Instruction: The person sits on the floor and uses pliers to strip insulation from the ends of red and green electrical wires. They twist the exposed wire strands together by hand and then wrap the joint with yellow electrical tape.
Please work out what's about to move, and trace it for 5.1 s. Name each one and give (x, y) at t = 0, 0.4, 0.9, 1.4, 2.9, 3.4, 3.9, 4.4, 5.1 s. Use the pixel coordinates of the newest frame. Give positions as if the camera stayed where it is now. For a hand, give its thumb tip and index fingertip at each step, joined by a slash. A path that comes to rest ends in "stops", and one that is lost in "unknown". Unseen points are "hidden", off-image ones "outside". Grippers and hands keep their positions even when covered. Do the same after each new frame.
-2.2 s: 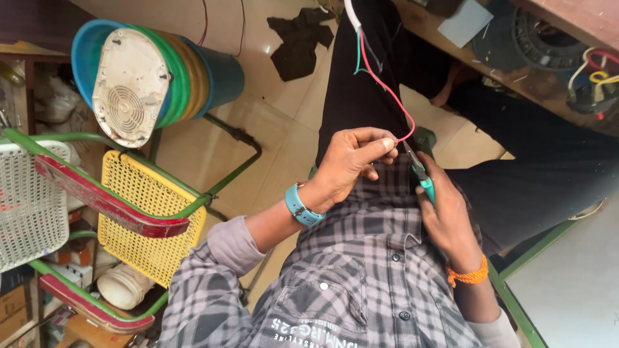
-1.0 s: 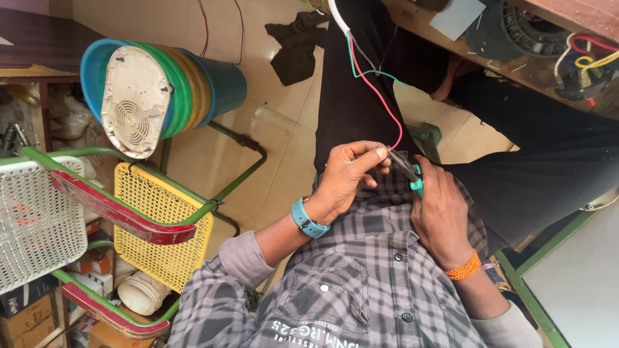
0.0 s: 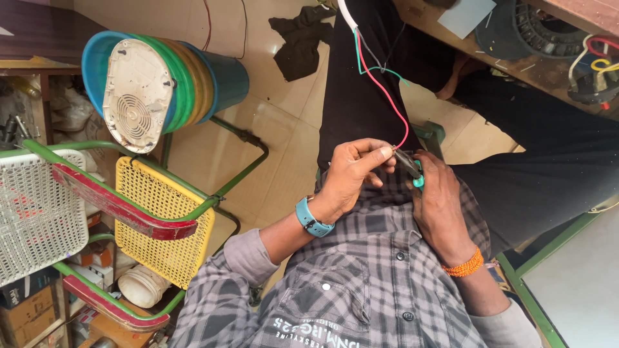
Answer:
white power cord with red and green wires: (358, 43) (363, 38) (363, 37) (355, 29) (366, 34) (373, 33) (387, 33) (392, 28) (385, 27)
teal-handled needle-nose pliers: (415, 172) (422, 173) (425, 176) (418, 167) (413, 172) (414, 165) (433, 167) (432, 158) (585, 132)
left hand: (386, 148)/(394, 151) (390, 146)/(397, 147) (402, 149)/(404, 148) (393, 135)/(397, 136) (394, 147)/(402, 142) (389, 147)/(393, 131) (409, 137)/(415, 133) (410, 130)/(409, 130) (382, 114)/(384, 118)
right hand: (412, 186)/(419, 153) (404, 187)/(429, 158) (407, 182)/(423, 170) (404, 175)/(414, 168) (397, 177)/(412, 167) (401, 173)/(398, 165) (416, 175)/(414, 149) (424, 167)/(425, 138) (558, 160)/(618, 84)

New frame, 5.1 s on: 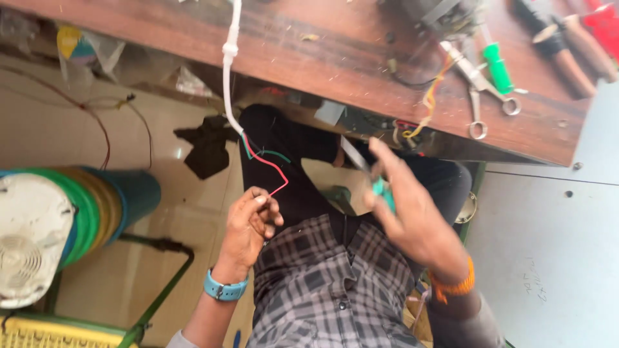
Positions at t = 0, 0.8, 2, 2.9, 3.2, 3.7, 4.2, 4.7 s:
white power cord with red and green wires: (243, 135) (239, 128) (249, 132) (247, 128) (245, 125) (242, 123) (242, 118) (239, 114)
teal-handled needle-nose pliers: (375, 180) (358, 52) stops
pink-handled combination pliers: (553, 43) (536, 35) (325, 207) (314, 203) (308, 203) (302, 192) (306, 185) (300, 182)
left hand: (262, 197)/(265, 199) (270, 186)/(273, 191) (289, 187)/(294, 183) (292, 183)/(291, 170) (273, 169)/(280, 162) (282, 177)/(286, 163) (293, 167)/(295, 156) (286, 157)/(291, 151)
right hand: (373, 200)/(379, 149) (529, 84)/(556, 19) (325, 233)/(318, 216) (314, 216)/(316, 210) (309, 213)/(313, 197) (309, 209)/(310, 190) (300, 194)/(306, 174) (292, 186)/(296, 169)

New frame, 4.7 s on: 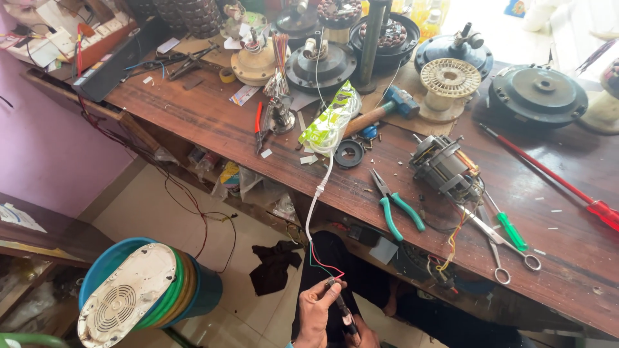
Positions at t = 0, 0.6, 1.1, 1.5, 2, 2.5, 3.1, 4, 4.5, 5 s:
white power cord with red and green wires: (310, 242) (305, 245) (305, 246) (304, 246) (304, 243) (307, 234) (303, 240) (303, 240) (310, 239) (329, 240)
pink-handled combination pliers: (345, 315) (345, 306) (347, 332) (346, 329) (447, 297) (583, 254) (564, 225) stops
left hand: (338, 284)/(343, 281) (299, 291)/(312, 281) (328, 310)/(321, 285) (322, 287)/(321, 277) (258, 255)/(266, 247) (286, 269)/(270, 238) (337, 299)/(339, 285) (314, 274)/(317, 273) (335, 295)/(342, 303) (368, 295)/(369, 282)
right hand: (337, 317)/(345, 302) (345, 313)/(345, 313) outside/(341, 342) outside/(336, 338) unknown

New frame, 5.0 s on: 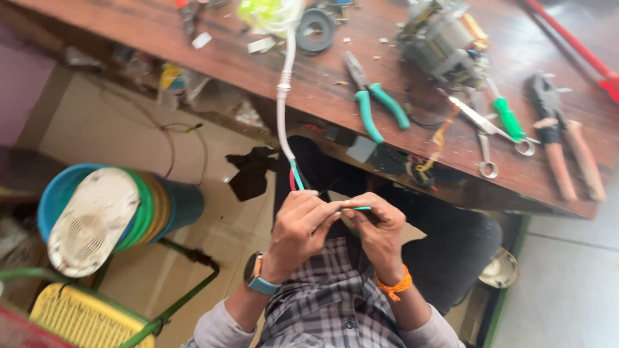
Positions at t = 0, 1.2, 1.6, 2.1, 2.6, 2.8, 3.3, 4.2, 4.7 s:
white power cord with red and green wires: (292, 161) (276, 158) (284, 163) (277, 161) (270, 158) (273, 162) (272, 164) (279, 162) (264, 133)
pink-handled combination pliers: (555, 126) (525, 302) (374, 222) (348, 216) (345, 212) (349, 212) (344, 213) (328, 208) (375, 193)
left hand: (337, 216)/(337, 205) (323, 163)/(325, 156) (348, 185)/(349, 169) (331, 196)/(328, 195) (324, 195)/(319, 193) (322, 194)/(322, 184) (323, 191)/(321, 181) (310, 182)/(306, 185) (266, 139)/(266, 144)
right hand: (345, 212)/(345, 208) (516, 312)/(514, 281) (367, 247)/(358, 252) (340, 244)/(337, 227) (337, 240)/(336, 216) (341, 239)/(338, 209) (332, 240)/(325, 211) (320, 239)/(325, 195) (359, 228)/(365, 195)

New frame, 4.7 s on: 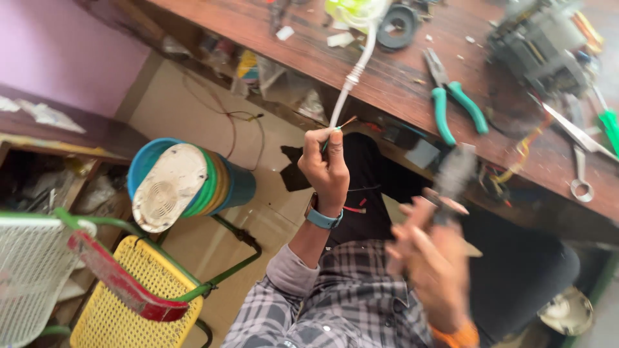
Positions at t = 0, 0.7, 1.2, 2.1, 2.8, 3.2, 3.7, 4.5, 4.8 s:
white power cord with red and green wires: (334, 126) (327, 144) (342, 155) (341, 150) (353, 144) (350, 141) (350, 146) (350, 152) (346, 143)
pink-handled combination pliers: (440, 201) outside outside outside stops
left hand: (335, 131)/(333, 136) (330, 164)/(328, 162) (387, 180)/(391, 178) (393, 194)/(388, 187) (405, 191)/(404, 185) (412, 190)/(406, 182) (409, 195)/(402, 189) (410, 192)/(404, 186) (411, 185)/(400, 180)
right hand: (418, 234)/(428, 202) outside (405, 198)/(404, 183) (413, 203)/(407, 187) (422, 194)/(425, 186) (424, 188)/(425, 194) (432, 195)/(440, 192) (420, 198)/(422, 186) (425, 186)/(431, 184)

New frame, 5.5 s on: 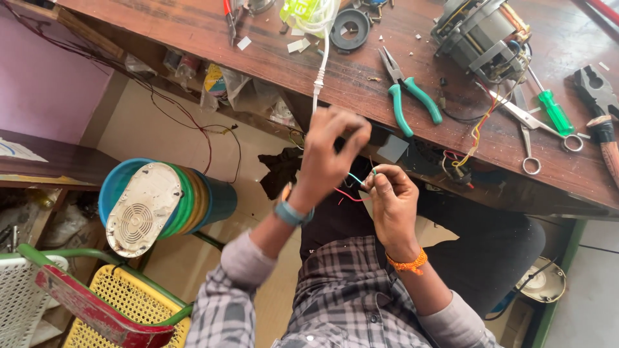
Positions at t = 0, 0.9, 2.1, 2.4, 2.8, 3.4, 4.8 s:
white power cord with red and green wires: (350, 177) (335, 153) (322, 155) (321, 154) (318, 153) (307, 149) (314, 152)
small brass terminal: (374, 79) (362, 102) (353, 175) (357, 178) (355, 175) (359, 182) (358, 182)
left hand: (364, 134)/(362, 128) (360, 99)/(359, 91) (343, 174)/(346, 171) (349, 178)/(351, 175) (349, 174)/(350, 173) (354, 178)/(353, 176) (354, 183)/(354, 176)
right hand: (380, 177)/(375, 170) (397, 176)/(399, 171) (357, 181)/(364, 175) (362, 182)/(371, 180) (387, 175)/(390, 173) (365, 180)/(368, 179) (363, 182)/(367, 178)

